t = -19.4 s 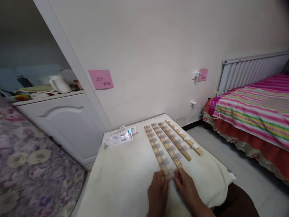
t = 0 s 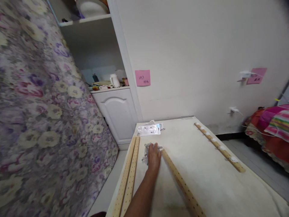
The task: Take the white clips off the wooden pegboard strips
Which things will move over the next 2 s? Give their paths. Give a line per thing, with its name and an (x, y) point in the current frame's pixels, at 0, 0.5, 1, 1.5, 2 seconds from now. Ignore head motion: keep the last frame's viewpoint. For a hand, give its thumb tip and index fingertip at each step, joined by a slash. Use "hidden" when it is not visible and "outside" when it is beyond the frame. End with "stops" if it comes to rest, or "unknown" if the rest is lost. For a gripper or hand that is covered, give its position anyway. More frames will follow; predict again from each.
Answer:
wooden pegboard strip: hidden hidden (150, 174) (139, 171) (139, 169)
left hand: (159, 153)/(158, 144) (164, 163)/(158, 153) (139, 185)/(140, 176) (138, 188)/(137, 178) (138, 192)/(136, 180)

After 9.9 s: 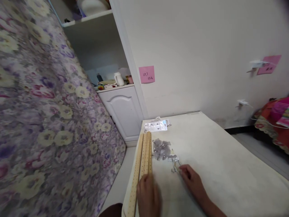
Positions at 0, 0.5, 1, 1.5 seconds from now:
left hand: (154, 186)/(154, 175) (171, 185)/(173, 178) (171, 185)/(174, 179) (170, 183)/(174, 172)
right hand: (180, 173)/(179, 172) (173, 150)/(175, 153) (180, 159)/(184, 162) (185, 164)/(184, 164)

